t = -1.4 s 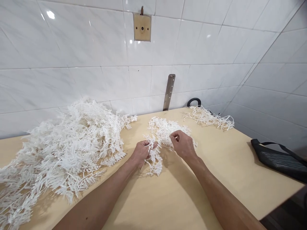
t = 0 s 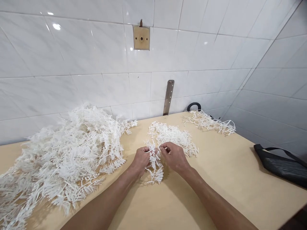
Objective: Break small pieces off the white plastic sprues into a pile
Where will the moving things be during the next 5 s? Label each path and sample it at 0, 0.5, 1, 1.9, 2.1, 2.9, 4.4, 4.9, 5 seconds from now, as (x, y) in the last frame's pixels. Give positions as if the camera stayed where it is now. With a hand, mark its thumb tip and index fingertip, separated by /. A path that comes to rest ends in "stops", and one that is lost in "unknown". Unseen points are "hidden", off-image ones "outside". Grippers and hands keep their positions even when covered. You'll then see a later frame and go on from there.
left hand: (162, 150)/(156, 155) (159, 148)/(153, 154) (160, 148)/(154, 153) (157, 145)/(150, 152) (156, 145)/(150, 152) (163, 149)/(155, 154) (161, 149)/(155, 152) (158, 146)/(152, 153) (158, 145)/(152, 151)
right hand: (163, 148)/(161, 151) (174, 140)/(175, 142) (160, 147)/(159, 150) (174, 139)/(175, 142) (170, 141)/(171, 141) (164, 147)/(163, 151) (159, 151)/(157, 154) (169, 143)/(169, 144) (168, 142)/(169, 143)

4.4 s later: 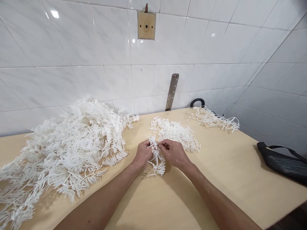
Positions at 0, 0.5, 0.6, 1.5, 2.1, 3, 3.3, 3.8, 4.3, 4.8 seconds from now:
white plastic branched sprue: (157, 158) (157, 157) (156, 157) (157, 157) (156, 156) (158, 157) (159, 156) (160, 156) (161, 155) (163, 155)
left hand: (163, 144)/(157, 147) (161, 141)/(154, 147) (160, 140)/(154, 146) (162, 142)/(155, 147) (159, 140)/(153, 145) (158, 140)/(158, 146) (158, 139)/(158, 146) (163, 143)/(158, 149) (162, 142)/(159, 149) (164, 147)/(160, 149)
right hand: (161, 146)/(159, 148) (171, 138)/(171, 140) (170, 137)/(171, 138) (160, 145)/(160, 149) (175, 137)/(174, 134) (160, 147)/(163, 149) (162, 143)/(164, 147) (163, 141)/(165, 145) (164, 142)/(167, 146) (163, 141)/(167, 143)

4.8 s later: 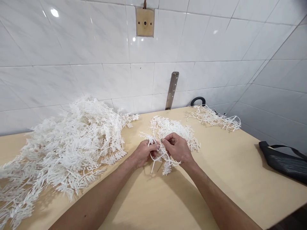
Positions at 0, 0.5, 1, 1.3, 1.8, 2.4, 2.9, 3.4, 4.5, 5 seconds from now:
white plastic branched sprue: (162, 155) (161, 153) (160, 152) (159, 155) (159, 155) (153, 158) (153, 158) hidden (152, 155) (153, 155)
right hand: (162, 140)/(166, 142) (163, 144)/(160, 146) (164, 141)/(162, 143) (163, 142)/(160, 144) (167, 139)/(165, 141) (165, 144)/(163, 146) (166, 144)/(163, 148) (170, 139)/(167, 141) (162, 144)/(161, 146) (162, 145)/(161, 147)

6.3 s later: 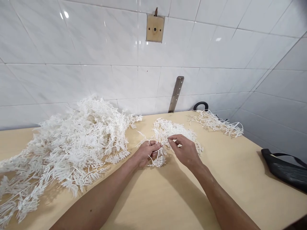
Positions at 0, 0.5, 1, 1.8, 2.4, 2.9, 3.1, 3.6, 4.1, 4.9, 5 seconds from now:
left hand: (163, 143)/(156, 150) (164, 144)/(157, 150) (165, 145)/(158, 149) (160, 140)/(156, 145) (163, 143)/(156, 143) (163, 144)/(157, 142) (165, 146)/(159, 144) (164, 146)/(158, 145) (164, 144)/(158, 149) (163, 143)/(157, 146) (163, 144)/(157, 146)
right hand: (172, 141)/(169, 141) (166, 145)/(163, 147) (165, 148)/(165, 150) (174, 139)/(174, 139) (164, 148)/(163, 149) (165, 147)/(165, 150) (165, 147)/(163, 145) (165, 148)/(164, 148) (166, 148)/(166, 152) (171, 142)/(170, 141) (167, 143)/(165, 144)

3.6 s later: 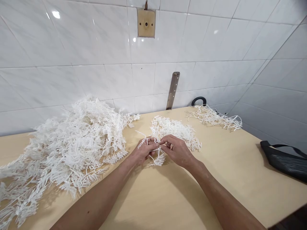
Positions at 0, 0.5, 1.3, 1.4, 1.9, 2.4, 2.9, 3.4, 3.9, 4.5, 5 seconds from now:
white plastic branched sprue: (155, 152) (156, 153) (157, 150) (157, 150) (156, 153) (156, 152) (154, 153) (150, 155) (155, 149) (155, 150) (148, 155)
left hand: (162, 144)/(155, 143) (162, 142)/(156, 148) (160, 141)/(154, 144) (161, 142)/(154, 144) (161, 143)/(155, 144) (160, 143)/(154, 144) (161, 141)/(154, 147) (158, 140)/(153, 144) (159, 140)/(154, 143) (159, 140)/(154, 142) (157, 139)/(154, 143)
right hand: (163, 146)/(162, 146) (163, 146)/(164, 150) (168, 140)/(167, 139) (164, 141)/(163, 142) (161, 145)/(159, 145) (162, 146)/(160, 147) (161, 147)/(160, 150) (160, 146)/(161, 150) (170, 138)/(170, 136) (161, 144)/(159, 144) (159, 147)/(157, 150)

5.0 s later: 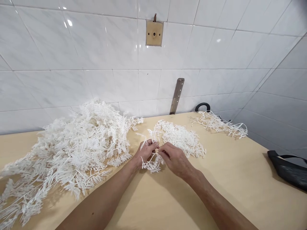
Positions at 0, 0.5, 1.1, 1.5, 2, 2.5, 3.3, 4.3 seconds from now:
white plastic branched sprue: (152, 158) (158, 159) (159, 160) (158, 159) (154, 158) (160, 163) (163, 167) (166, 158)
left hand: (162, 143)/(158, 147) (164, 147)/(162, 151) (167, 150)/(163, 156) (164, 146)/(164, 151) (157, 140)/(159, 145) (168, 153)/(166, 159) (175, 159)/(166, 165) (166, 143)/(166, 154)
right hand: (164, 151)/(162, 155) (180, 141)/(178, 138) (170, 144)/(166, 146) (169, 148)/(164, 149) (169, 161)/(164, 159) (174, 149)/(171, 149) (172, 147)/(174, 148) (174, 142)/(174, 143)

